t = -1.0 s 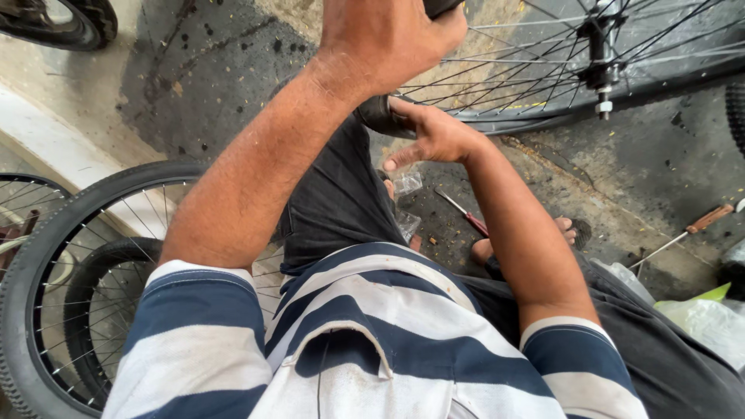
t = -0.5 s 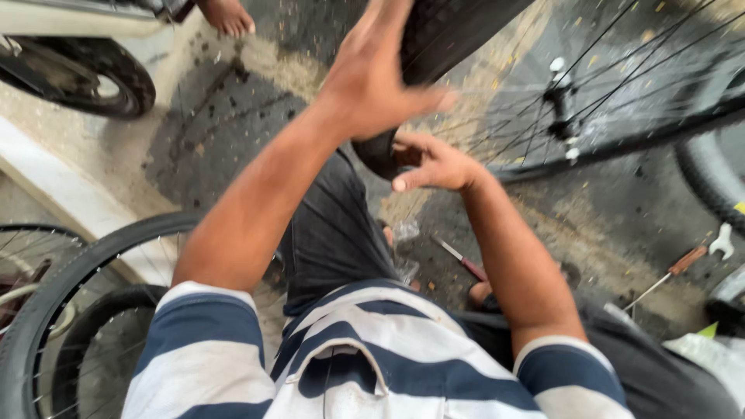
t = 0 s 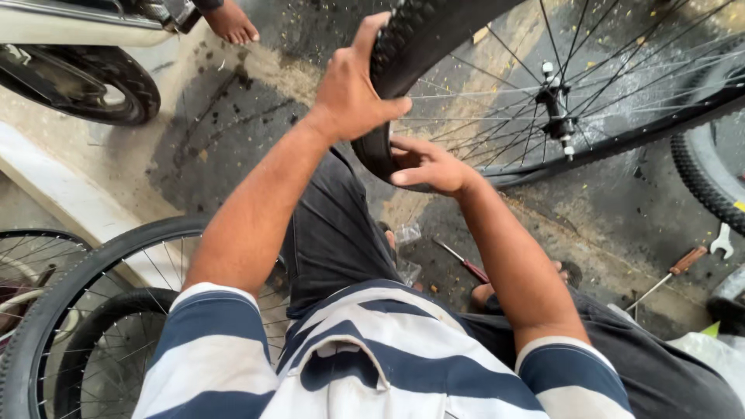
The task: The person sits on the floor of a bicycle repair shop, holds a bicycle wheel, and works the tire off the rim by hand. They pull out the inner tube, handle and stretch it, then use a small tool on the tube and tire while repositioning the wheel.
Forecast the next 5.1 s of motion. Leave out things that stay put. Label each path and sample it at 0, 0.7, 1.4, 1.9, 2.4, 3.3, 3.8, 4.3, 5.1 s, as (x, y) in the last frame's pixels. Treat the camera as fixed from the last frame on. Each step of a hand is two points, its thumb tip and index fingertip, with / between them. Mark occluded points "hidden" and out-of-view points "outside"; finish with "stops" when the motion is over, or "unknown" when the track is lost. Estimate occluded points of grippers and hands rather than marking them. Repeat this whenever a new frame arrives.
bicycle wheel with black knobby tire: (556, 105) (587, 95) (588, 125) (579, 119) (578, 102) (579, 100) (602, 117) (610, 106) (606, 96)
red-handled flat metal tool: (463, 262) (463, 262) (463, 262) (463, 262) (463, 262) (463, 262) (463, 262) (464, 220) (467, 108)
left hand: (405, 102)/(388, 20) (448, 58)/(460, 14) (477, 89)/(450, 12) (439, 107)/(403, 59) (440, 93)/(403, 43) (429, 92)/(402, 36) unknown
right hand: (401, 178)/(383, 145) (387, 122)/(400, 103) (470, 69)/(469, 63) (428, 168)/(433, 155) (414, 202)/(406, 169) (418, 190)/(409, 153) (422, 138)/(411, 125) (446, 240)/(449, 243) (467, 116)/(458, 118)

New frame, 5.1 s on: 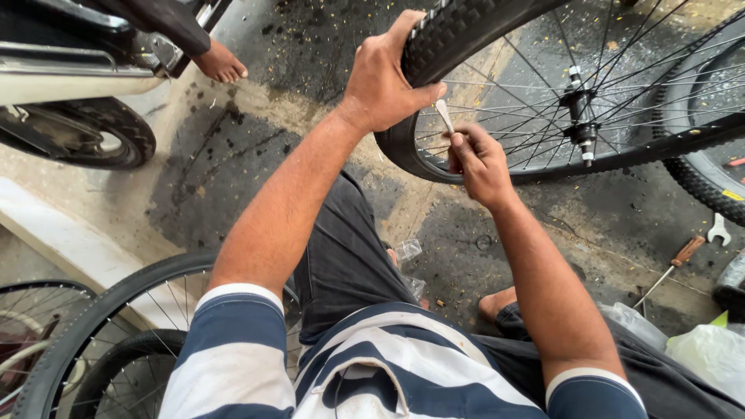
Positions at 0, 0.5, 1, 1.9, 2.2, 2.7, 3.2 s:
bicycle wheel with black knobby tire: (580, 109) (592, 110) (604, 117) (575, 134) (568, 122) (564, 113) (568, 110)
red-handled flat metal tool: (451, 130) (440, 159) (376, 156) (448, 179) (435, 184) (440, 155) (458, 139)
left hand: (443, 87)/(432, 26) (449, 87)/(440, 24) (477, 70)/(464, 47) (457, 135)/(425, 92) (425, 124)/(399, 75) (425, 114)/(402, 63) (432, 112)/(412, 71)
right hand: (453, 136)/(444, 138) (428, 129)/(422, 134) (406, 121)/(383, 122) (411, 197)/(409, 162) (401, 180)/(396, 176) (431, 159)/(429, 155) (451, 153)/(448, 147)

